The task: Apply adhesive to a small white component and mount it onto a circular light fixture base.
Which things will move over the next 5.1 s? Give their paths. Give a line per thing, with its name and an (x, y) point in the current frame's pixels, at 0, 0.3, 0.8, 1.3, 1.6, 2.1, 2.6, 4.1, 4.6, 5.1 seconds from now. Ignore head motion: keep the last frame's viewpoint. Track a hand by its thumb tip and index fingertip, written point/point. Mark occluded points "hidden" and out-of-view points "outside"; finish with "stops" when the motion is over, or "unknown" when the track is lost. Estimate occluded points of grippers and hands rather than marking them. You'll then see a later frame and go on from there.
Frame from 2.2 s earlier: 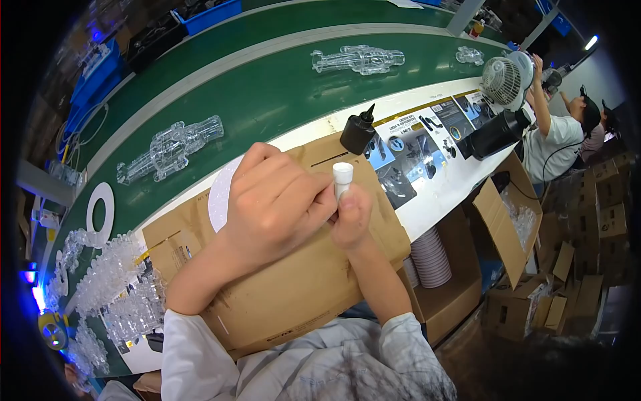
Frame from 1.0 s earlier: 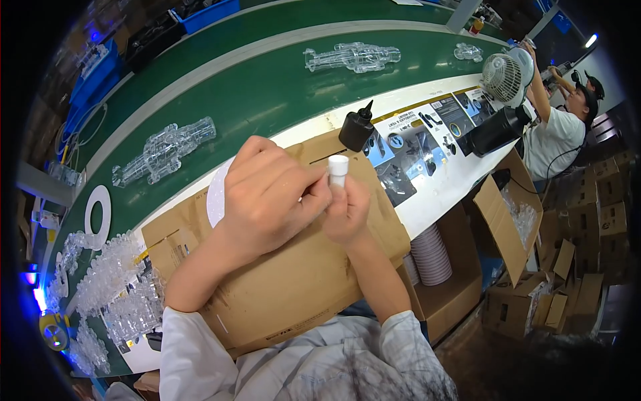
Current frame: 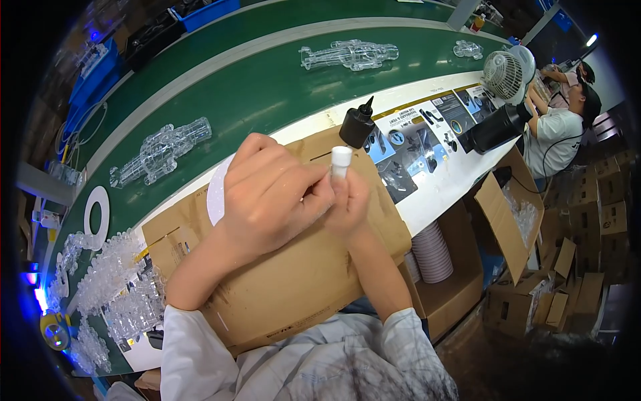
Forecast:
small white capped tube: (340, 165) (338, 168) (328, 177) (341, 168) (334, 174) (328, 173) (329, 170) (336, 171) (334, 176) (325, 175)
left hand: (315, 175)/(315, 175) (308, 170)/(309, 169) (310, 179)/(310, 178) (308, 173)/(309, 172) (314, 175)/(313, 175) (308, 176)/(309, 179) (311, 172)/(309, 172) (297, 188)/(287, 189) (277, 194)/(290, 184) (289, 191)/(286, 185)
right hand: (325, 180)/(321, 187) (332, 180)/(320, 186) (312, 184)/(313, 186) (335, 179)/(326, 195) (325, 183)/(315, 187) (308, 182)/(316, 186) (312, 179)/(320, 187) (327, 179)/(321, 191) (325, 186)/(310, 187) (312, 185)/(304, 184)

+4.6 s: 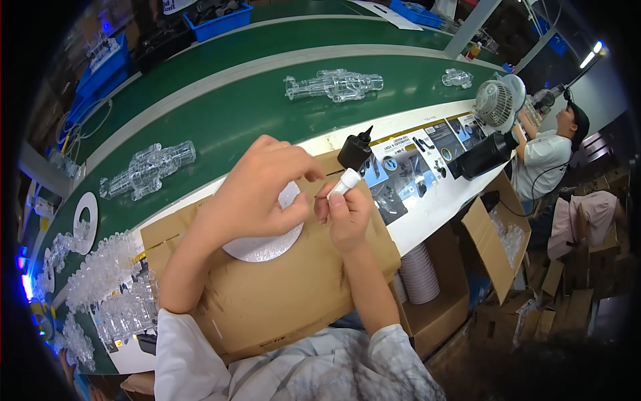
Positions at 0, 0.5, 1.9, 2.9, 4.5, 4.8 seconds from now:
small white capped tube: (343, 186) (332, 187) (356, 191) (335, 206) (347, 198) (331, 195)
left hand: (297, 194)/(309, 186) (304, 195)/(303, 189) (333, 212)/(342, 195) (320, 206)/(311, 198) (325, 205)/(307, 194) (316, 177)/(299, 177)
right hand: (334, 194)/(320, 195) (320, 195)/(313, 194) (340, 191)/(339, 199) (326, 214)/(323, 233) (323, 216)/(318, 223) (320, 203)/(325, 224)

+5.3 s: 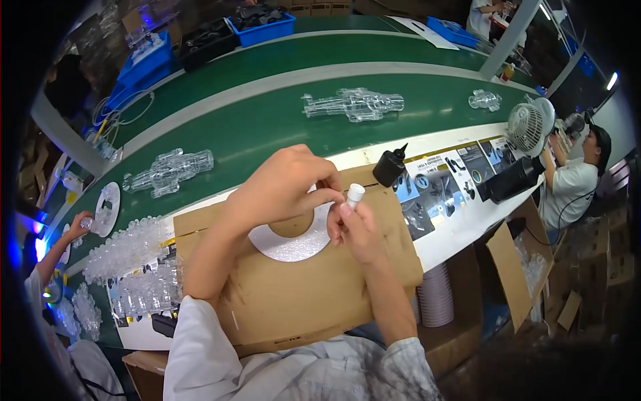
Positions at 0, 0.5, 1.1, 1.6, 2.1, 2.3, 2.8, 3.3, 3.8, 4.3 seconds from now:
small white capped tube: (353, 199) (347, 202) (334, 215) (351, 210) (350, 205) (347, 202) (349, 202) (346, 206) (339, 230) (358, 208)
left hand: (333, 198)/(333, 189) (342, 211)/(333, 200) (331, 223)/(310, 206) (342, 209)/(334, 200) (333, 188)/(325, 188) (296, 146)/(285, 152) (330, 206)/(331, 198) (333, 211)/(329, 200) (320, 232)/(314, 214) (343, 209)/(340, 202)
right hand: (341, 204)/(334, 218) (346, 209)/(331, 225) (323, 227)/(327, 231) (344, 222)/(335, 234) (349, 215)/(337, 232) (351, 208)/(339, 229) (352, 210)/(339, 229) (347, 215)/(336, 234) (330, 239)/(330, 242) (355, 216)/(346, 234)

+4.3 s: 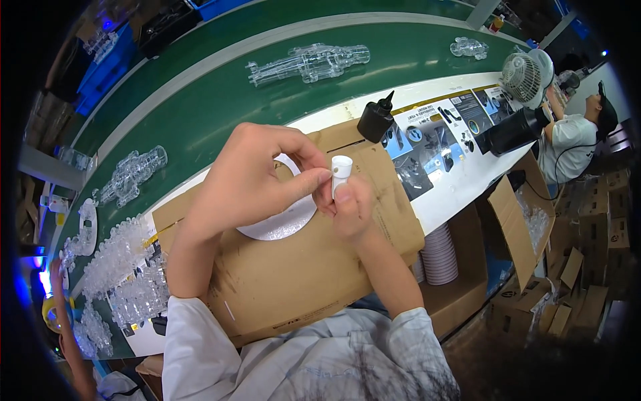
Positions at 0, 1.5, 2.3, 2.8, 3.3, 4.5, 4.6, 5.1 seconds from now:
small white capped tube: (340, 174) (337, 173) (349, 165) (341, 173) (331, 173) (335, 171) (334, 167) (341, 163)
left hand: (320, 178)/(316, 170) (319, 176)/(320, 170) (313, 166)/(314, 162) (324, 169)/(323, 164) (318, 170)/(317, 168) (317, 163)/(328, 161) (318, 160)/(327, 159) (326, 165)/(332, 162)
right hand: (338, 184)/(330, 203) (318, 180)/(319, 172) (337, 174)/(331, 188) (327, 183)/(324, 186) (311, 181)/(324, 185) (327, 180)/(328, 192) (328, 179)/(328, 194) (338, 174)/(326, 191)

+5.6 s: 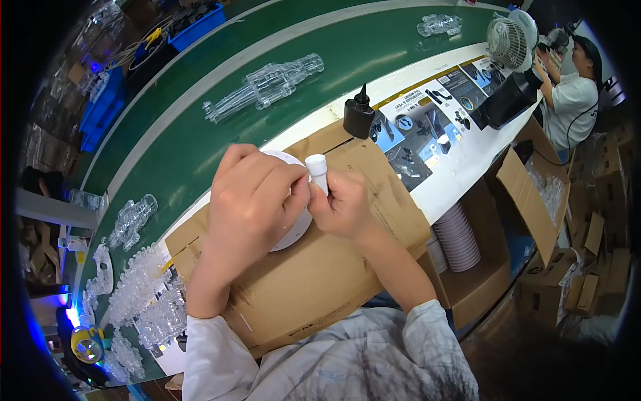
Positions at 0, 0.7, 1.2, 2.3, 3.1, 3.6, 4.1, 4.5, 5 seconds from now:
small white capped tube: (319, 174) (318, 178) (324, 174) (333, 169) (333, 170) (323, 174) (333, 168) (330, 168) (326, 169)
left hand: (301, 182)/(300, 176) (298, 183)/(303, 176) (302, 177)/(306, 174) (311, 175)/(314, 171) (312, 179)/(313, 171) (309, 173)/(309, 168) (310, 171)/(310, 164) (314, 172)/(312, 166) (309, 171)/(309, 167)
right hand: (307, 184)/(312, 192) (301, 186)/(322, 193) (310, 180)/(315, 188) (317, 175)/(330, 183) (313, 175)/(337, 186) (309, 175)/(334, 188) (319, 172)/(332, 183) (315, 173)/(333, 185) (311, 173)/(335, 184)

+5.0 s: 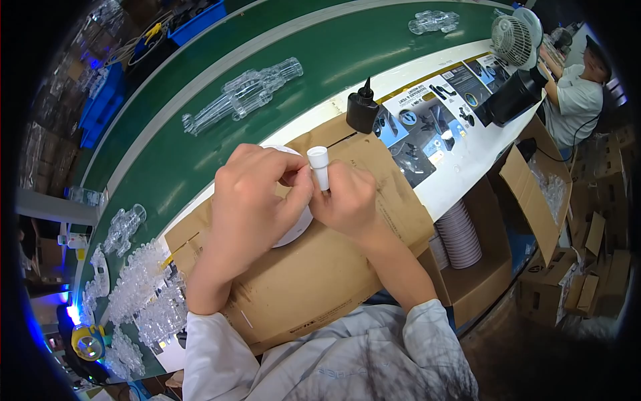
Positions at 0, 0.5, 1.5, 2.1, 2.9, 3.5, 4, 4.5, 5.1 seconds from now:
small white capped tube: (319, 168) (325, 158) (330, 164) (342, 158) (330, 165) (348, 157) (338, 166) (330, 161) (347, 148)
left hand: (301, 172)/(301, 168) (308, 162)/(308, 159) (318, 169)/(319, 164) (320, 167)/(320, 161) (319, 168)/(315, 164) (326, 167)/(325, 162) (325, 170)/(325, 164) (320, 165)/(322, 160) (323, 159)/(314, 154)
right hand: (304, 172)/(328, 183) (307, 167)/(325, 178) (312, 169)/(331, 179) (322, 164)/(335, 175) (312, 173)/(332, 181) (332, 163)/(336, 172) (318, 170)/(339, 181) (315, 170)/(335, 181) (342, 161)/(337, 174)

